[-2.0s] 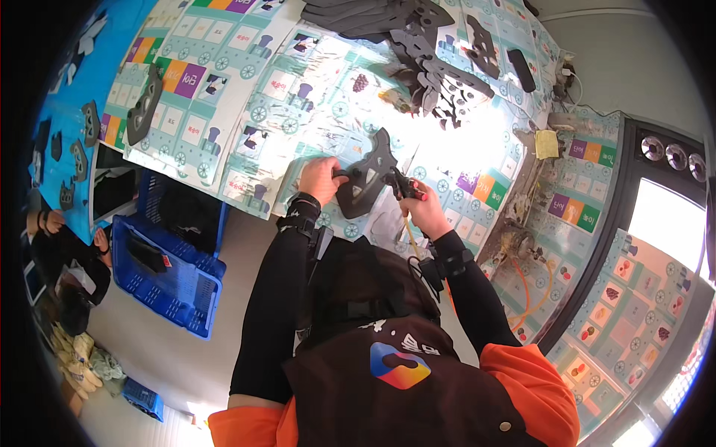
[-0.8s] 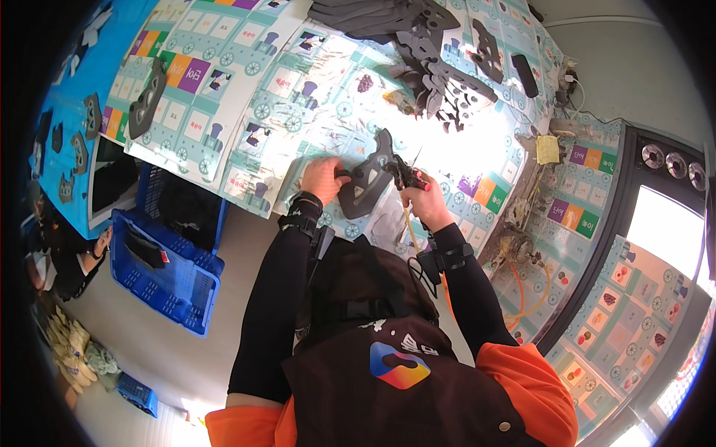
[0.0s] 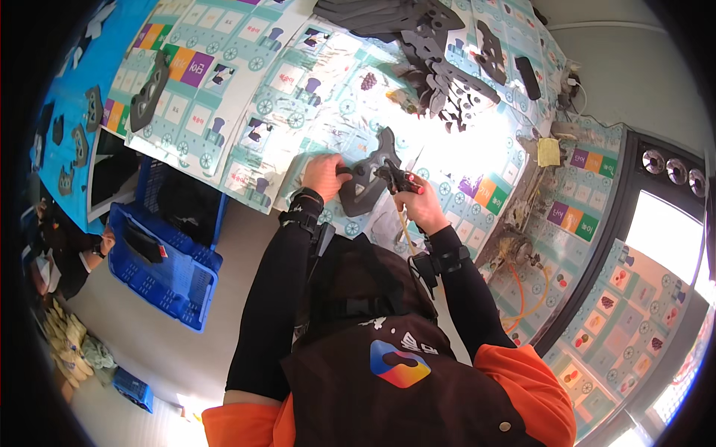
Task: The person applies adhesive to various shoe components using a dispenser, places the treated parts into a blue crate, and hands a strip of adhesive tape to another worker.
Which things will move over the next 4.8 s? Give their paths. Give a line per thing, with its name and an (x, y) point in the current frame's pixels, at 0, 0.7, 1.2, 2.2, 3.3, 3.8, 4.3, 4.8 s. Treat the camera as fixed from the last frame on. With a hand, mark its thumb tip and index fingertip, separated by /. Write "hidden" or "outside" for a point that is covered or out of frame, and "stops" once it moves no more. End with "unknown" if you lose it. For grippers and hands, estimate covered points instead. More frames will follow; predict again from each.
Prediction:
gray shoe panel with cutouts: (370, 175) (371, 174) (369, 175) (265, 174) (155, 182) (183, 93) (179, 101) (179, 101)
black adhesive spray gun: (402, 181) (390, 190) (383, 197) (456, 194) hidden (447, 202) stops
left hand: (349, 174)/(341, 167) (350, 174)/(340, 167) (349, 177)/(340, 168) (243, 178)/(237, 174) (147, 187)/(147, 182) (172, 96)/(169, 96) (146, 158)/(151, 156) (242, 318)/(246, 318)
right hand: (401, 197)/(397, 191) (392, 207)/(389, 202) (385, 211)/(377, 196) (444, 203)/(457, 195) (114, 227)/(122, 180) (406, 257)/(404, 244) (423, 233)/(429, 222) (368, 197)/(366, 184)

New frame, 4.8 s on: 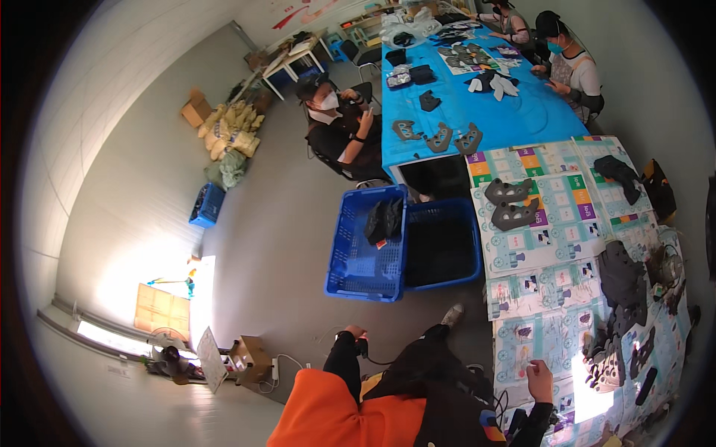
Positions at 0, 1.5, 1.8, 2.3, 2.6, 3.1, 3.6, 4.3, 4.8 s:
left hand: (369, 330)/(367, 334) (369, 308)/(371, 316) (362, 310)/(366, 316) (364, 316)/(365, 319) (364, 313)/(368, 314) (381, 293)/(380, 292) (413, 299)/(413, 295) (392, 281)/(397, 279) (397, 262)/(398, 276)
right hand: (530, 368)/(534, 363) (495, 414)/(497, 416) (493, 413)/(495, 415) (493, 413)/(494, 419) (494, 421)/(498, 419) (509, 369)/(516, 369) (446, 312)/(451, 306) (479, 334)/(484, 334) (512, 371)/(509, 374)

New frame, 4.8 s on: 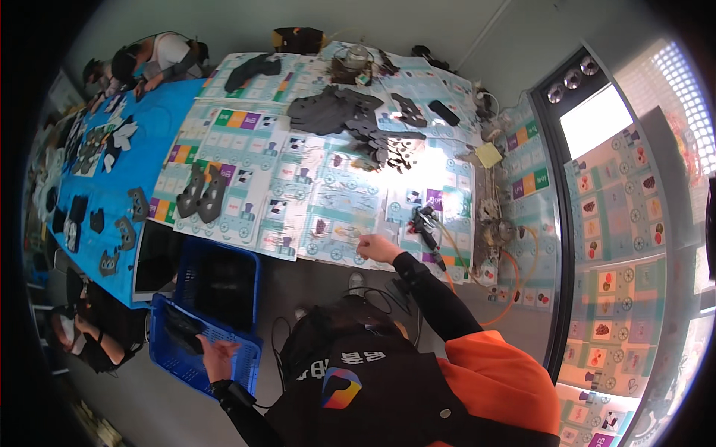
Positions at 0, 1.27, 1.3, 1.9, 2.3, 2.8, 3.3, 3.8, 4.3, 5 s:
gray shoe panel with cutouts: hidden (398, 167) (398, 167) (242, 271) (175, 381) (204, 375) (195, 354) (201, 349) (207, 345) (211, 351)
left hand: (213, 336)/(229, 340) (271, 373)/(272, 374) (268, 372)/(268, 373) (256, 258)/(205, 230) (188, 390)/(176, 334) (229, 387)/(203, 336) (223, 357)/(201, 325) (226, 354)/(206, 326) stops
right hand: (357, 249)/(360, 252) (398, 136)/(397, 133) (395, 137)/(394, 134) (279, 275)/(270, 268) (247, 305)/(218, 285) (386, 311)/(394, 292) (292, 289)/(294, 275) (302, 166)/(340, 223) (277, 196)/(316, 231) (293, 238)/(291, 229)

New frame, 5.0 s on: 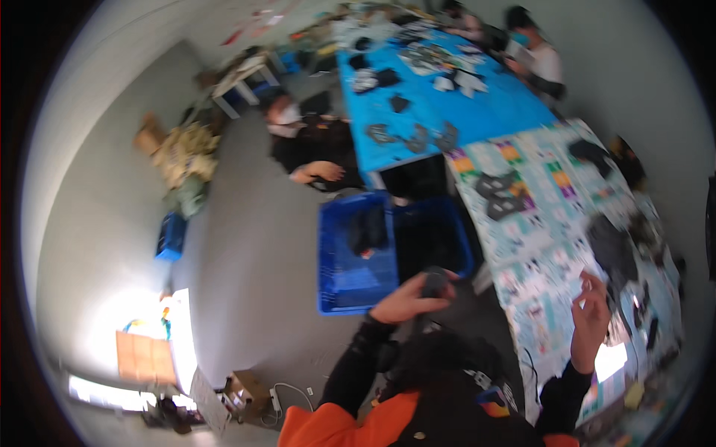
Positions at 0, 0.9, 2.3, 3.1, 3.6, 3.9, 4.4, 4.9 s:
gray shoe panel with cutouts: (434, 286) (411, 282) (474, 342) (457, 321) (453, 293) (426, 291) (418, 280) (416, 285)
left hand: (445, 304)/(455, 277) (426, 297)/(438, 269) (461, 356)/(486, 341) (443, 299)/(451, 293) (433, 288)/(437, 279) (416, 281)/(414, 275) (402, 280)/(405, 276) (401, 282)/(402, 276)
right hand: (569, 308)/(577, 303) (632, 393)/(630, 382) (484, 335)/(486, 314) (486, 323)/(494, 325) (481, 302)/(484, 261) (557, 403)/(553, 288) (501, 333)/(501, 294) (538, 348)/(501, 301)

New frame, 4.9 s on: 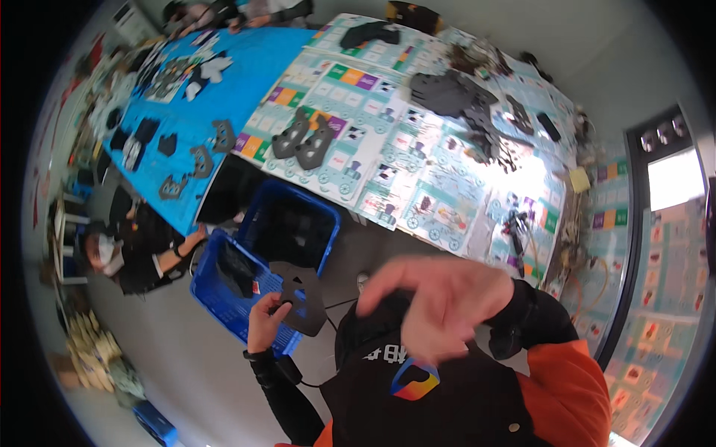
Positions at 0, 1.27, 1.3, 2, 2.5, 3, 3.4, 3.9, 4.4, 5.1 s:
black adhesive spray gun: (516, 229) (516, 229) (516, 229) (516, 229) (516, 229) (515, 230) (510, 226) (512, 222) (475, 221) (464, 219)
gray shoe panel with cutouts: (301, 296) (316, 287) (317, 287) (391, 231) (423, 227) (409, 215) (417, 217) (449, 206) stops
left hand: (288, 308)/(284, 302) (299, 300)/(296, 293) (302, 299)/(299, 293) (353, 258)/(348, 241) (401, 229)/(398, 221) (392, 220)/(387, 213) (398, 221)/(398, 217) (433, 208)/(426, 205) stops
right hand: (456, 334)/(364, 308) (544, 329)/(408, 312) (535, 292)/(419, 270) (397, 245)/(392, 238) (499, 236)/(498, 233) (509, 244)/(508, 230) (507, 240)/(520, 223) (509, 230)/(507, 226) (481, 233)/(476, 228) (471, 230)/(466, 225)

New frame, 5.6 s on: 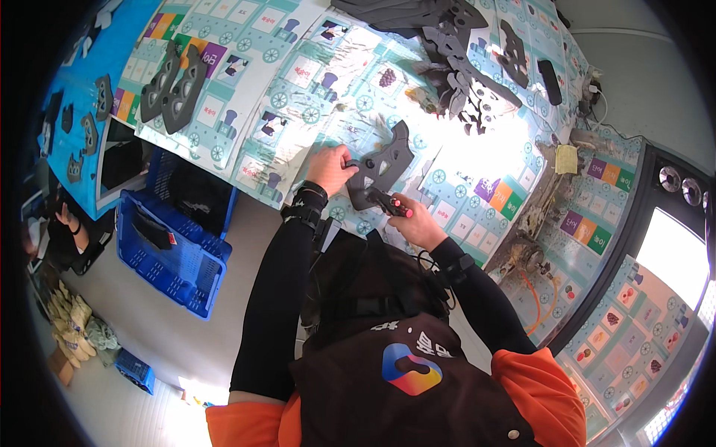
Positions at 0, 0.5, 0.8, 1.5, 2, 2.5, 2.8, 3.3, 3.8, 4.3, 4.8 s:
black adhesive spray gun: (388, 203) (399, 198) (405, 191) (416, 181) (424, 173) (420, 168) (418, 172) (417, 178) (408, 180) (403, 191) (397, 192)
right hand: (394, 219)/(392, 207) (401, 214)/(400, 201) (406, 209)/(406, 195) (412, 198)/(415, 181) (417, 190)/(418, 172) (416, 185)/(416, 178) (415, 191)/(415, 182) (412, 196)/(411, 182) (407, 197)/(405, 188) (404, 210)/(403, 195) (393, 208)/(391, 189)

